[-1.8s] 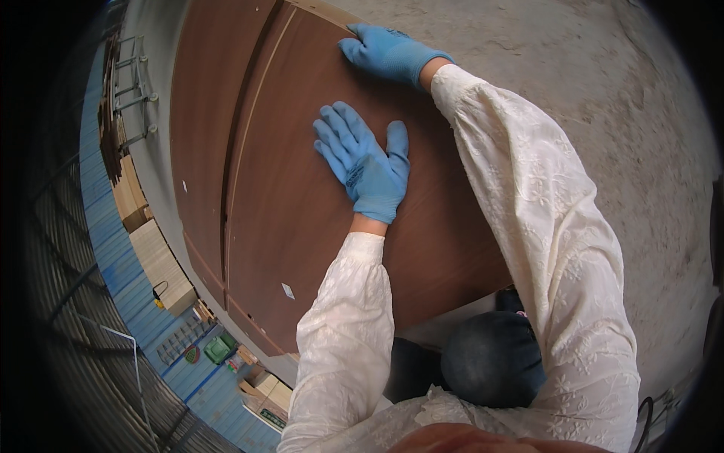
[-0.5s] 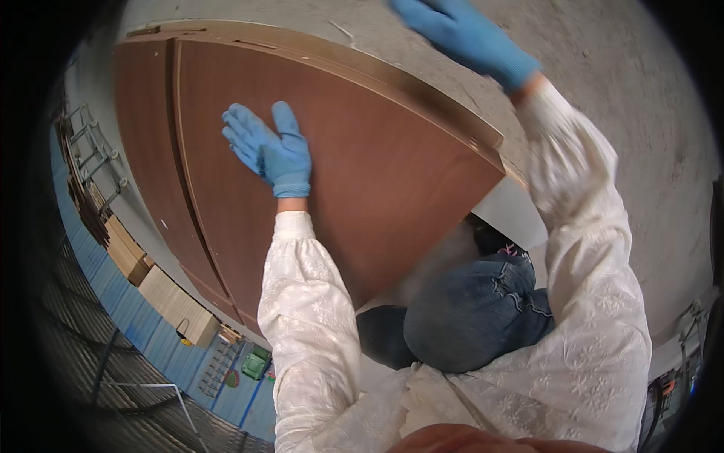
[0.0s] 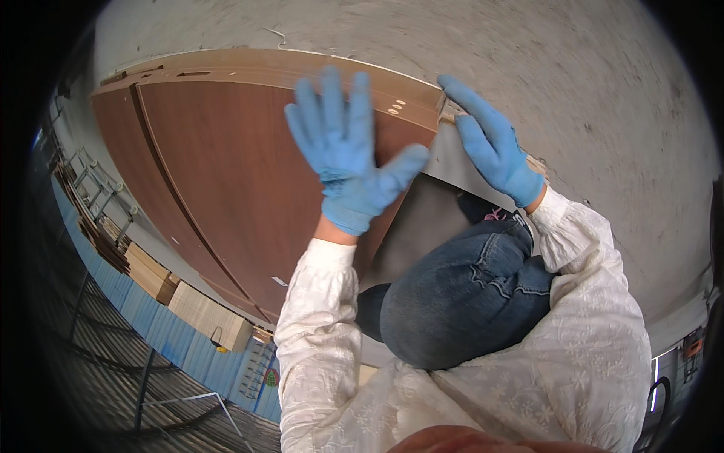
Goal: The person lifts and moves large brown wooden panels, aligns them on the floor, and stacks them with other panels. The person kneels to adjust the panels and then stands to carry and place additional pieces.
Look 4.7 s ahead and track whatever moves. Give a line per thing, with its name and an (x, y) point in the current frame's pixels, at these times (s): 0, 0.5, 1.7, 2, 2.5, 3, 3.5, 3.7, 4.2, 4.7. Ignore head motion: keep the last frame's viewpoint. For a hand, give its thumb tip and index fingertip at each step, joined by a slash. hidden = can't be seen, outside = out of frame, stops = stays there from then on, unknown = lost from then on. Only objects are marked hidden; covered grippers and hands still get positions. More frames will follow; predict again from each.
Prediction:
left hand: (412, 141)/(354, 77) (433, 134)/(417, 100) (357, 291)/(355, 285) (353, 297)/(357, 286) (421, 336)/(432, 328) (410, 396)/(421, 391) (443, 409)/(451, 410) (458, 409)/(464, 411) (405, 409)/(409, 405) (408, 406)/(412, 404)
right hand: (464, 120)/(452, 85) (454, 126)/(446, 92) (338, 191)/(303, 181) (345, 184)/(311, 173) (425, 286)/(436, 264) (593, 359)/(610, 350) (415, 408)/(425, 401) (375, 397)/(381, 391) (360, 401)/(367, 394) (335, 398)/(337, 392)

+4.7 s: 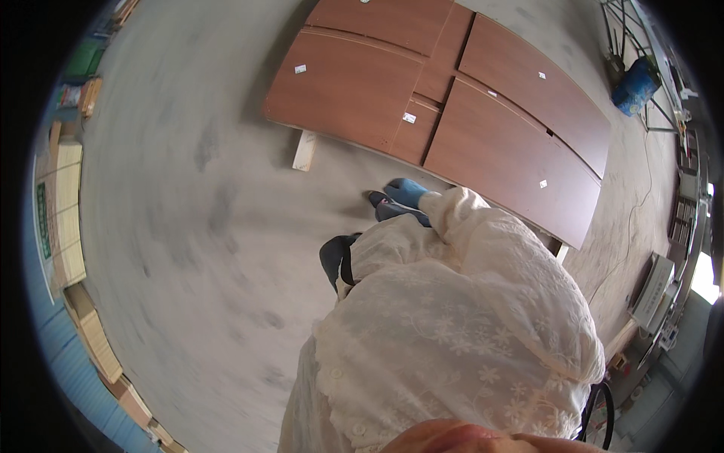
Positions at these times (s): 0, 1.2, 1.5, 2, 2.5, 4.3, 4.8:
left hand: (313, 318)/(318, 319) (145, 173)/(148, 176) (140, 129)/(143, 133) outside outside outside outside
right hand: (387, 191)/(389, 191) (219, 101)/(229, 106) (219, 75)/(228, 83) (214, 61)/(219, 71) outside outside outside

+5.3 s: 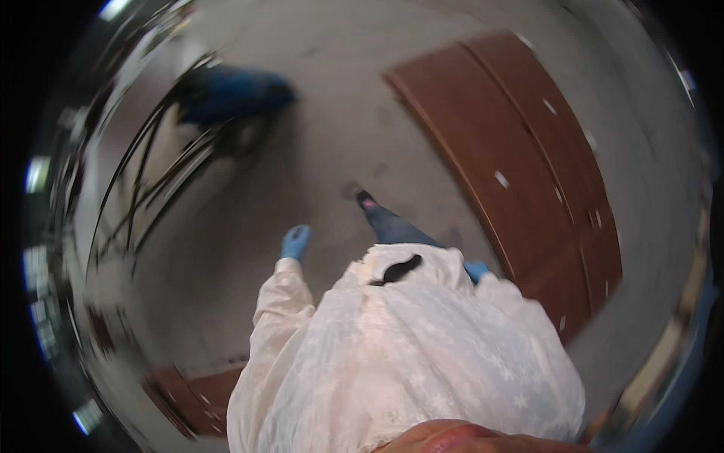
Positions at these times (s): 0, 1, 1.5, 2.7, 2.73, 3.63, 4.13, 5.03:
left hand: (305, 227)/(306, 228) (186, 242)/(190, 246) (176, 253)/(183, 258) (168, 138)/(171, 131) (170, 132)/(171, 123) (194, 60)/(187, 51) (248, 17)/(242, 14) outside
right hand: (461, 261)/(463, 263) (244, 154)/(254, 154) (186, 152)/(194, 150) (259, 183)/(264, 192) (264, 181)/(268, 190) (292, 124)/(299, 136) (348, 35)/(354, 45) outside

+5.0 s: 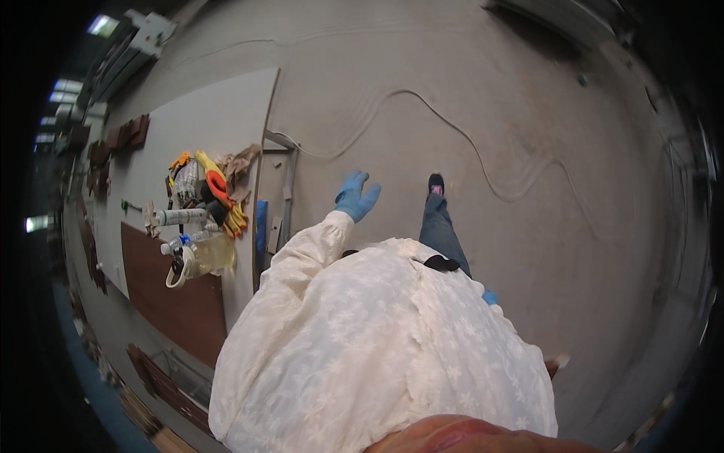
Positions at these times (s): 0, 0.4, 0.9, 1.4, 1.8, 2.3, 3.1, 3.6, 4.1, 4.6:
left hand: (376, 190)/(365, 178) (340, 126)/(328, 128) (275, 31)/(264, 34) (232, 67)/(235, 75) (201, 95)/(199, 109) (150, 127)/(156, 129) (160, 138)/(172, 134) (169, 133)/(176, 121) (165, 131)/(177, 121) (159, 131)/(170, 120)
right hand: (476, 289)/(473, 295) (496, 117)/(499, 124) (422, 52)/(427, 58) outside/(346, 2) (242, 17)/(245, 19) (223, 35)/(227, 33) (120, 122)/(122, 124) (115, 153)/(115, 153) stops

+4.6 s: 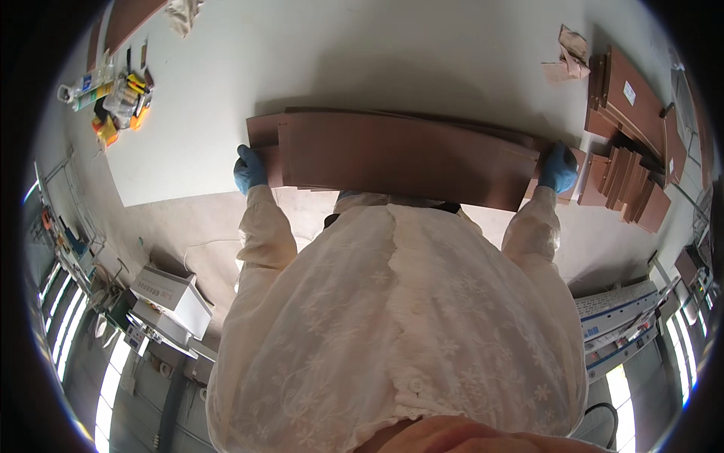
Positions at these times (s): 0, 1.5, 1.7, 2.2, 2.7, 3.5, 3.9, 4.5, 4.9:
stack of narrow brown boards of mixed lengths: (404, 155) (404, 51) (412, 48) stops
long brown boards with white label: hidden (398, 143) (398, 143) (416, 141) (433, 148) (349, 211) (219, 268) (159, 272) (135, 257)
left hand: (242, 144)/(254, 161) (234, 60)/(227, 66) (213, 94)/(214, 113) (253, 110)/(246, 122) (220, 149)/(228, 163) (227, 286)/(230, 275) (194, 342)/(190, 333) (171, 318)/(169, 310) (147, 310)/(144, 296)
right hand: (560, 141)/(563, 148) (558, 79)/(568, 82) (567, 102)/(574, 97) (619, 114)/(622, 106) (568, 162)/(571, 162) (553, 112)/(546, 97) (245, 132)/(261, 123) (127, 208)/(138, 204) (114, 206)/(123, 203)

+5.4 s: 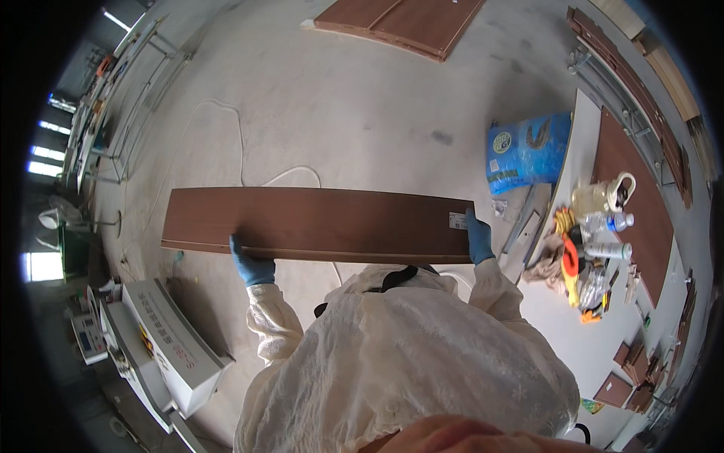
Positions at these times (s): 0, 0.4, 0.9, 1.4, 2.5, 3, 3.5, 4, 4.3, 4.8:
long brown boards with white label: (322, 223) (367, 108) (458, 33) (483, 10) outside outside outside outside outside outside
left hand: (231, 237)/(240, 222) (288, 106)/(297, 109) (420, 1)/(421, 6) outside outside outside outside outside outside outside
right hand: (468, 208)/(462, 222) (491, 113)/(488, 129) (546, 81)/(543, 87) (557, 38)/(552, 44) outside outside outside outside outside outside

